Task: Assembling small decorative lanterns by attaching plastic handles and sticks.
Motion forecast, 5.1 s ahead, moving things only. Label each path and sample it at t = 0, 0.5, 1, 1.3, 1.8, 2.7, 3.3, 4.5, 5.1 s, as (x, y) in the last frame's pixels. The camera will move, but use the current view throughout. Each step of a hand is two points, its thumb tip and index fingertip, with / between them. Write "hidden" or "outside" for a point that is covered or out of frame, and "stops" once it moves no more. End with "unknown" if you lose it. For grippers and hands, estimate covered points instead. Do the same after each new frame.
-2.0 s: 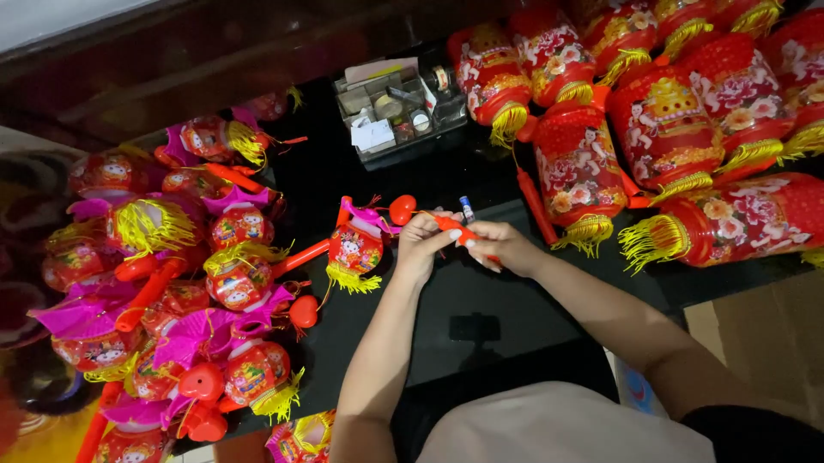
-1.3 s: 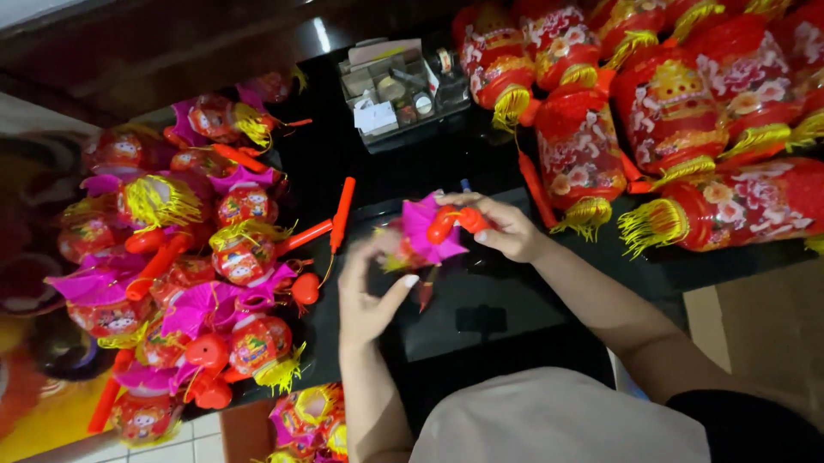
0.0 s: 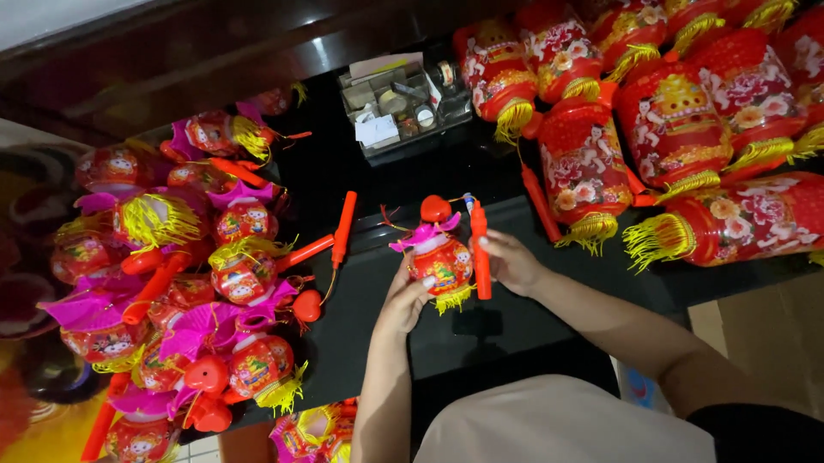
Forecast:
small red lantern with pink roof: (439, 262) (453, 292) (440, 320) (408, 345) outside outside outside hidden hidden
small red lantern with pink roof: (243, 275) (243, 275) (243, 275) (243, 275) hidden hidden hidden (404, 265) (425, 232)
red plastic handle stick: (480, 251) (492, 257) (487, 270) (479, 268) (388, 354) hidden hidden hidden hidden
red plastic handle stick: (344, 228) (344, 228) (344, 228) (344, 228) (344, 228) (344, 228) (409, 263) (508, 320) (507, 261)
left hand: (433, 279)/(427, 248) (453, 306)/(449, 270) (449, 323)/(444, 301) (453, 347)/(404, 291) (380, 417)/(326, 401) (306, 422)/(254, 457) (298, 276)/(238, 262) (390, 298)/(365, 240) (362, 245)/(384, 202)
right hand: (480, 242)/(470, 232) (489, 275)/(484, 256) (492, 293)/(482, 276) (466, 284)/(460, 265) (382, 357)/(374, 350) (345, 312)/(309, 312) (353, 291)/(346, 278) (489, 323)/(468, 227) (453, 239)/(438, 192)

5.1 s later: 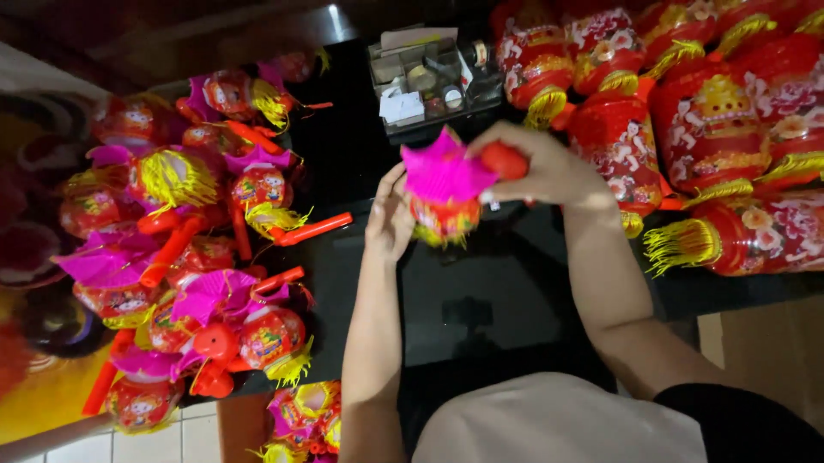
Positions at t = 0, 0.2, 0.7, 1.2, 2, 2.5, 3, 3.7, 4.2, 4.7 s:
small red lantern with pink roof: (444, 199) (441, 207) (437, 213) (450, 237) (396, 240) (430, 232) (442, 236) (439, 233) (440, 233) (455, 229)
red plastic handle stick: (535, 231) (538, 209) (538, 209) (530, 219) (519, 234) (524, 210) (509, 218) (499, 211) (503, 214) (491, 208)
left hand: (377, 207)/(403, 165) (409, 239)/(427, 179) (451, 271)/(459, 211) (445, 289)/(465, 235) (425, 260)/(447, 213) (419, 251)/(441, 211) (420, 242)/(443, 206) (423, 238)/(443, 206) (424, 232)/(442, 204) (454, 270)/(457, 223)
right hand: (480, 204)/(469, 152) (466, 206)/(456, 165) (462, 206)/(454, 164) (466, 220)/(462, 183) (508, 235)/(468, 170) (529, 172)/(503, 162) (516, 181)/(482, 194) (493, 198)/(479, 195) (497, 197)/(492, 225) (489, 226)/(479, 202)

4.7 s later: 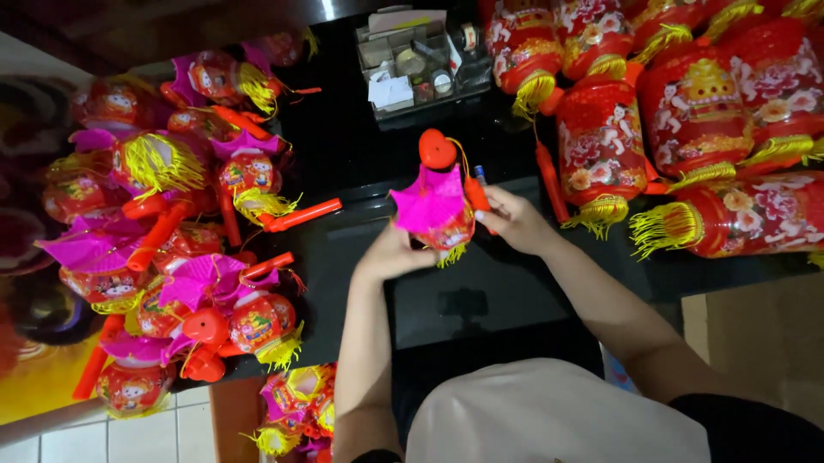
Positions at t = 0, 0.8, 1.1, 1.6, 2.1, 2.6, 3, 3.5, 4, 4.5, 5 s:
small red lantern with pink roof: (438, 216) (453, 279) (424, 249) (374, 230) (359, 183) stops
red plastic handle stick: (476, 197) (500, 220) (488, 203) (479, 219) (489, 211) (468, 207) (458, 200) (456, 194) (462, 194) stops
left hand: (439, 258)/(443, 212) (457, 273)/(469, 272) (444, 270)/(429, 227) (384, 254)/(328, 219) (475, 203)/(467, 181) (462, 207)/(463, 187) (444, 194)/(446, 176) (440, 193)/(439, 176) (437, 188)/(438, 174) stops
right hand: (475, 215)/(465, 192) (496, 254)/(485, 229) (492, 203)/(484, 173) (476, 208)/(461, 203) (490, 208)/(472, 202) (473, 221)/(467, 214) (477, 213)/(474, 220) (488, 193)/(486, 209) (485, 197)/(484, 209) (481, 200)/(487, 215) (486, 193)/(492, 193)

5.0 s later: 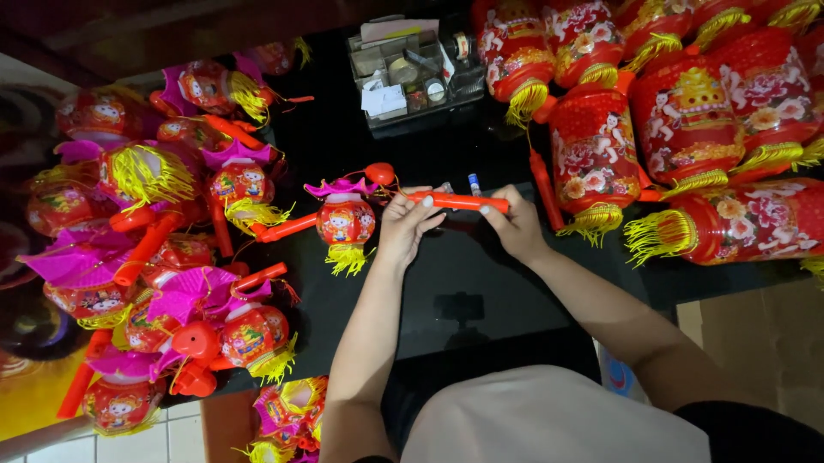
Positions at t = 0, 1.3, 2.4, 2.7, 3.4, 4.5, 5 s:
red plastic handle stick: (461, 202) (428, 204) (447, 230) (447, 233) (444, 227) (444, 232) (442, 218)
blue and white battery: (450, 191) (450, 191) (469, 182) (472, 186) hidden hidden hidden
blue and white battery: (474, 184) (474, 184) (474, 184) (474, 184) (474, 184) (469, 197) (441, 187)
left hand: (431, 198)/(429, 188) (416, 193)/(406, 193) (456, 217)/(432, 211) (461, 225)/(434, 215) (455, 218)/(428, 211) (459, 227)/(432, 218) (448, 210)/(422, 209)
right hand: (483, 205)/(489, 204) (444, 202)/(448, 166) (483, 171)/(478, 163) (484, 170)/(485, 173) (456, 202)/(464, 174) (480, 195)/(473, 190) (452, 225)/(446, 175)

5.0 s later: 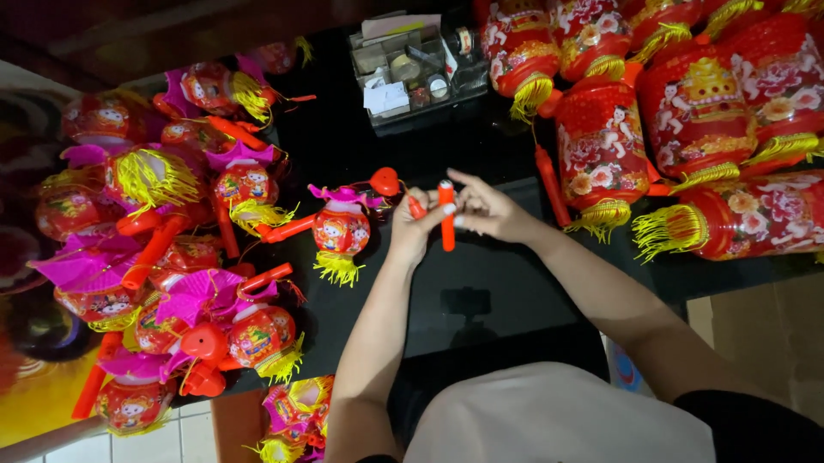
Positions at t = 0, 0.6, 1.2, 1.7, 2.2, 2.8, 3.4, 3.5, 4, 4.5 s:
red plastic handle stick: (447, 216) (451, 195) (451, 202) (450, 202) (466, 212) (462, 209) (466, 212) (466, 213) (468, 212) (474, 216)
left hand: (453, 208)/(427, 208) (405, 176)/(408, 178) (429, 185)/(431, 176) (433, 186)/(432, 170) (442, 193)/(442, 172) (447, 198)/(441, 175) (450, 201)/(443, 177) (451, 203)/(443, 178) (450, 199)/(445, 175) (453, 205)/(448, 178)
right hand: (457, 223)/(450, 172) (460, 204)/(450, 186) (454, 208)/(449, 197) (460, 208)/(453, 200) (466, 197)/(456, 219) (462, 201)/(458, 196) (457, 222)/(456, 208) (457, 214)/(455, 211) (464, 199)/(454, 203) (467, 193)/(465, 224)

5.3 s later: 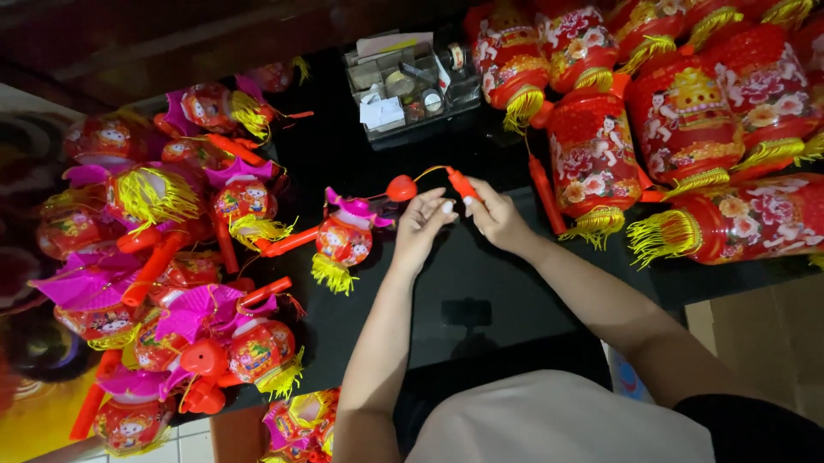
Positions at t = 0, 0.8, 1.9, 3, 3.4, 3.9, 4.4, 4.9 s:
small red lantern with pink roof: (344, 238) (346, 218) (431, 212) (439, 218) (440, 219) (438, 218) (422, 217) (436, 227)
red plastic handle stick: (466, 192) (468, 192) (479, 201) stops
left hand: (448, 207)/(443, 191) (363, 198)/(331, 192) (419, 210)/(418, 200) (427, 225)/(425, 200) (429, 224)/(429, 197) (417, 209)/(426, 193) (399, 215)/(400, 193) (415, 227)/(416, 200)
right hand: (470, 198)/(460, 181) (474, 198)/(462, 205) (477, 185)/(466, 206) (479, 189)/(464, 198) (477, 188)/(464, 199) (473, 194)/(467, 199) (482, 182)/(465, 190) (478, 185)/(463, 192)

